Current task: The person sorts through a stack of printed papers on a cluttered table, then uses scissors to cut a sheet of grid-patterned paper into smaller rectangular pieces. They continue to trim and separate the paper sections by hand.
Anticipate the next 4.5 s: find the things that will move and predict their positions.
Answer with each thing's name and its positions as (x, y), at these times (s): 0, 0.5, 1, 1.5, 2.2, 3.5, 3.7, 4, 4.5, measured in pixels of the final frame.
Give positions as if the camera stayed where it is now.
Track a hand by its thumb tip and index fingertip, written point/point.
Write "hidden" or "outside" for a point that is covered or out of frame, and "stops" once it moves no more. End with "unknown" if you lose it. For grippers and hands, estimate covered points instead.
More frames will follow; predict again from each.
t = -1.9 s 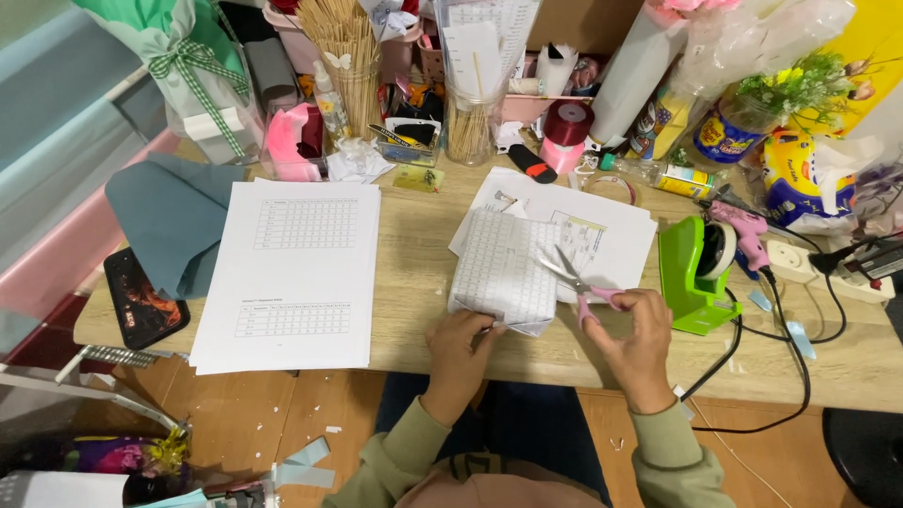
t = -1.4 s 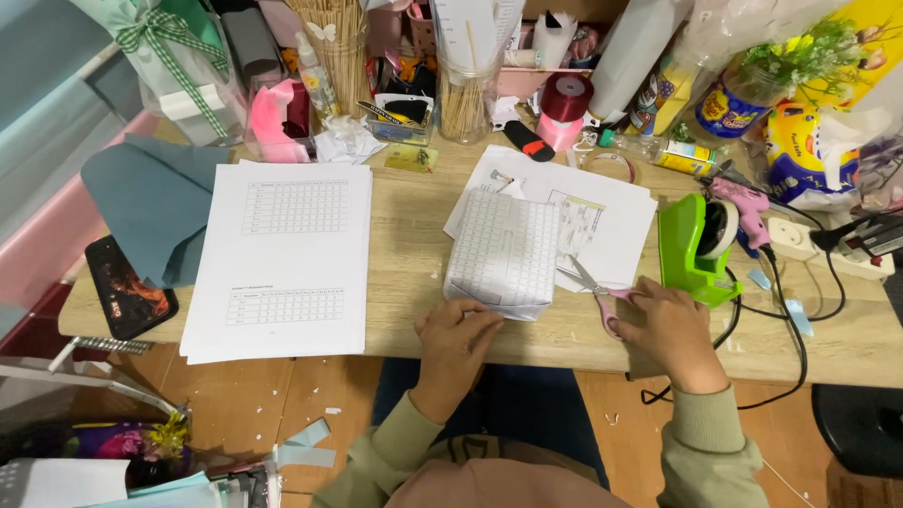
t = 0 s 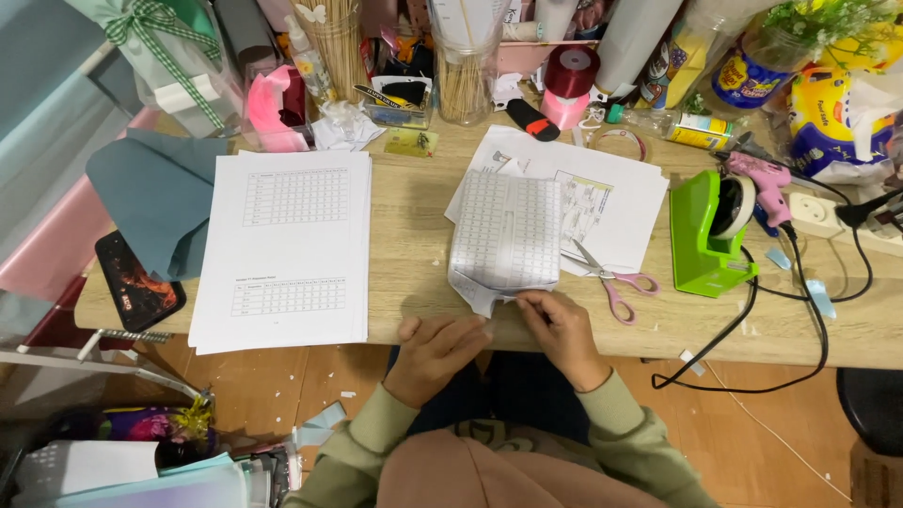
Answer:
box wrapped in grid-patterned paper: (508, 234) (506, 239) (511, 238) (507, 239) (508, 236) (525, 244) stops
left hand: (479, 334)/(489, 336) (363, 124)/(353, 116) (331, 124)/(337, 107) (354, 127)/(336, 93) (509, 331)/(494, 310) (486, 304)/(485, 313) (486, 310)/(485, 314) (495, 286)/(494, 292) (496, 300)/(492, 306)
right hand: (517, 304)/(516, 299) (520, 313)/(520, 307) (521, 314)/(520, 305) (518, 314)/(517, 307) (522, 321)/(505, 307) (584, 319)/(567, 318) (587, 317)/(569, 316) (585, 315)/(566, 315) (588, 311)/(567, 307)

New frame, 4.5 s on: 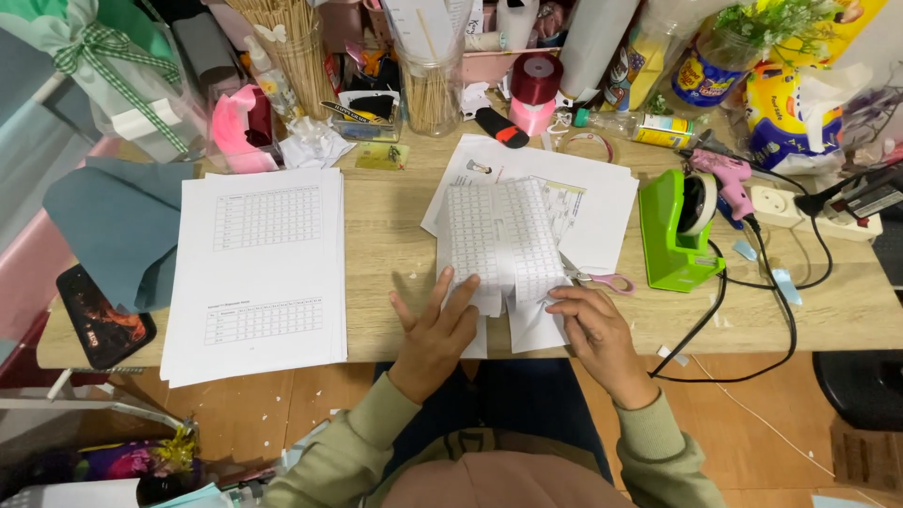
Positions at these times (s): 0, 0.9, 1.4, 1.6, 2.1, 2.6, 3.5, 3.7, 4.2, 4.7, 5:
box wrapped in grid-patterned paper: (501, 244) (496, 250) (491, 253) (498, 256) (503, 253) (509, 259) (508, 261) (507, 261) (501, 263) stops
left hand: (474, 307)/(471, 314) (461, 325)/(462, 328) (479, 327)/(476, 323) (489, 334)/(492, 334) (519, 333)/(516, 343) (521, 338)/(521, 345) (515, 346)/(500, 354) (515, 357)/(528, 359) (519, 338)/(523, 323) (518, 340)/(528, 324) (518, 339)/(527, 331)
right hand: (566, 312)/(546, 310) (488, 310)/(479, 299) (503, 322)/(508, 304) (486, 367)/(500, 349) (511, 341)/(516, 341) (521, 345)/(522, 350) (513, 343)/(519, 345) (520, 351)/(518, 356) (529, 351)/(525, 328) (519, 349)/(517, 314) (520, 350)/(513, 320)

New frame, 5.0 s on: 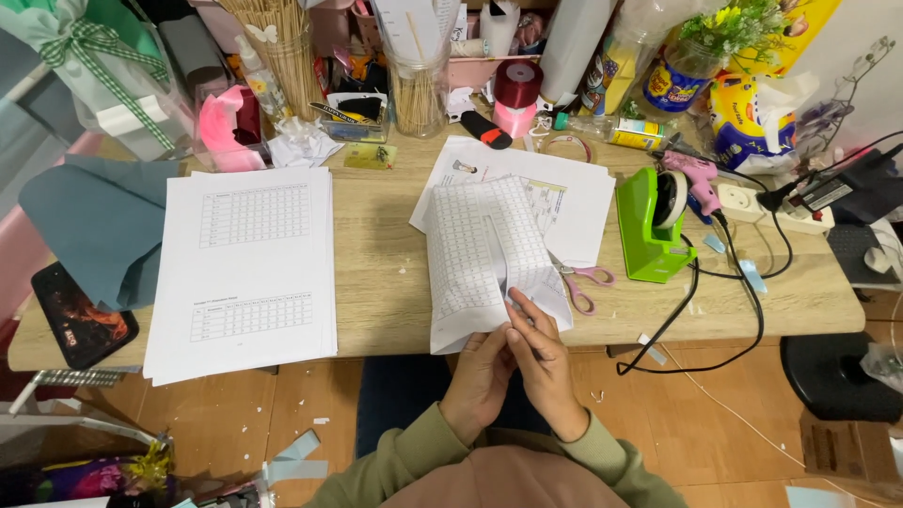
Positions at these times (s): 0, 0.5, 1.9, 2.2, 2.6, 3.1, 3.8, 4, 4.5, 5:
box wrapped in grid-patterned paper: (490, 250) (487, 250) (487, 254) (488, 254) (491, 256) (480, 251) (476, 248) (477, 247) (473, 243) (473, 241)
left hand: (509, 323)/(517, 316) (504, 321)/(503, 316) (489, 321)/(503, 324) (496, 323)/(500, 334) (500, 323)/(510, 316) (478, 316)/(481, 308) (496, 340)/(487, 307) (462, 324)/(482, 318) (419, 282)/(430, 259) (421, 268)/(423, 252)
right hand: (512, 332)/(505, 303) (502, 319)/(498, 314) (504, 317)/(502, 323) (504, 325)/(501, 334) (507, 334)/(502, 344) (546, 319)/(549, 311) (588, 279)/(582, 266) (579, 284)/(583, 262) (490, 280)/(480, 253) (480, 271)/(476, 249)

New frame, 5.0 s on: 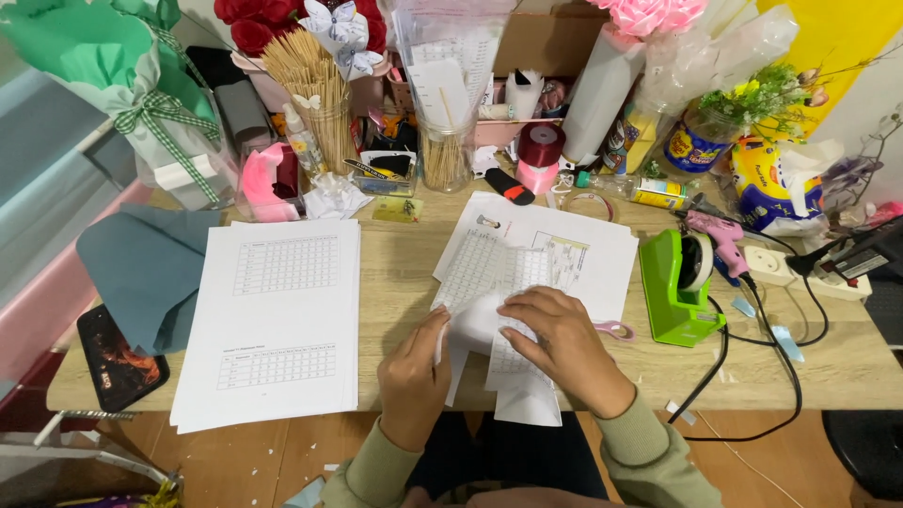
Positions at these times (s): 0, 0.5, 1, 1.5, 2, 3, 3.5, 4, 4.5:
left hand: (445, 331)/(447, 315) (446, 333)/(448, 319) (440, 334)/(443, 319) (438, 333)/(440, 319) (462, 351)/(462, 336) (425, 350)/(448, 322) (422, 358)/(446, 322) (419, 356)/(440, 322) (416, 366)/(434, 323)
right hand: (502, 335)/(499, 312) (500, 323)/(497, 295) (497, 322)/(494, 299) (495, 324)/(492, 302) (497, 289)/(498, 274) (489, 290)/(498, 292) (493, 288)/(498, 290) (501, 281)/(491, 269) (487, 290)/(483, 283)

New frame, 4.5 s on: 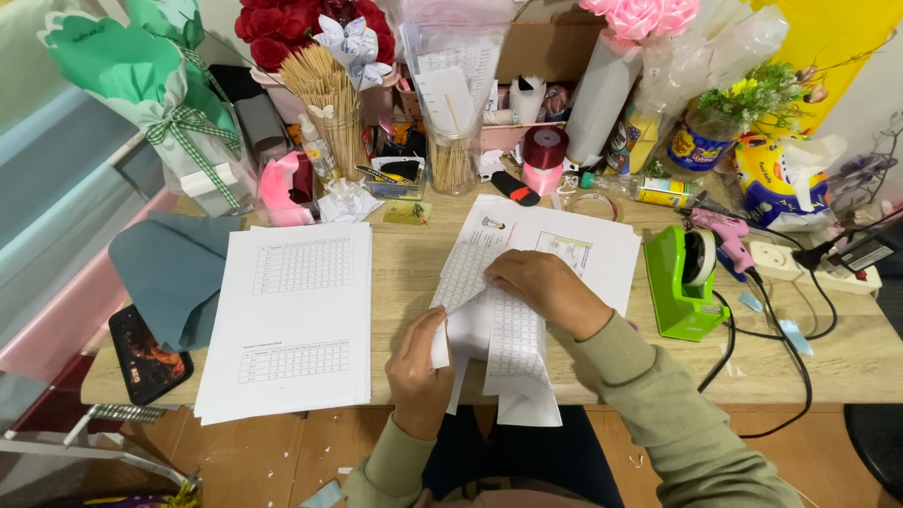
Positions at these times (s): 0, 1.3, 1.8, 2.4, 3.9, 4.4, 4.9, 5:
pink-handled scissors: hidden (609, 319) (544, 317) (539, 309) (505, 314) (498, 310) (520, 314) (522, 313)
left hand: (424, 358)/(441, 315) (436, 347)/(438, 330) (451, 365)/(456, 346) (447, 363)/(452, 346) (482, 390)/(492, 369) (489, 384)/(498, 363) (467, 374)/(470, 352) (468, 373)/(472, 352)
right hand: (491, 285)/(488, 278) (624, 356)/(636, 345) (563, 356)/(588, 335) (558, 345)/(582, 322) (520, 351)/(547, 340) (514, 348)/(540, 339) (534, 353)/(564, 341) (535, 351)/(565, 340)

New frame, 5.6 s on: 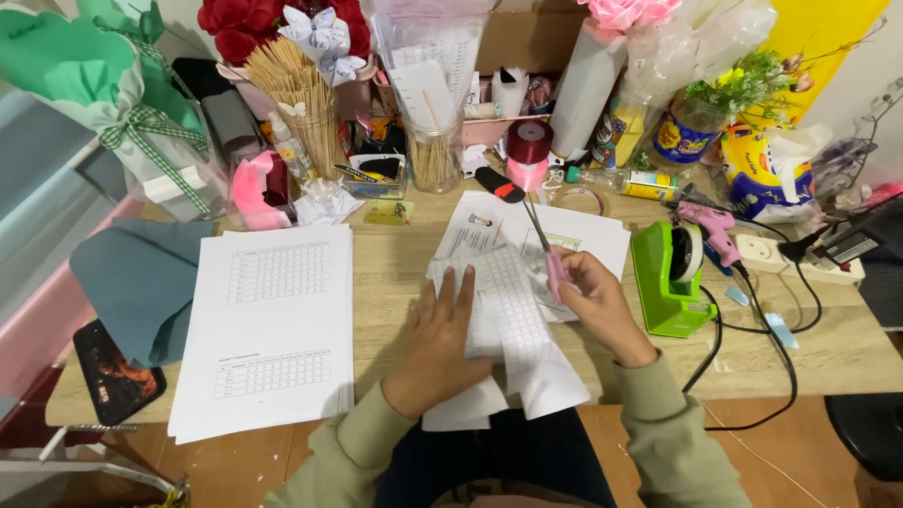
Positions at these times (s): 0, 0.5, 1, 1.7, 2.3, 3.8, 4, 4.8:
pink-handled scissors: (547, 251) (528, 340) (534, 328) (503, 294) (494, 289) (544, 282) (569, 300) (569, 300)
box wrapped in grid-patterned paper: (490, 309) (451, 296) (451, 294) (439, 294) stops
left hand: (483, 365)/(470, 270) (402, 267)/(427, 252) (459, 309)/(450, 275) (459, 309)/(445, 270) (461, 309)/(440, 266) (465, 311)/(450, 265) stops
right hand: (554, 289)/(557, 273) (546, 378)/(531, 371) (558, 366)/(586, 361) (531, 325)/(545, 309) (522, 316)/(538, 304) (548, 270)/(541, 263) (472, 267)/(469, 259) (459, 260)/(464, 257)

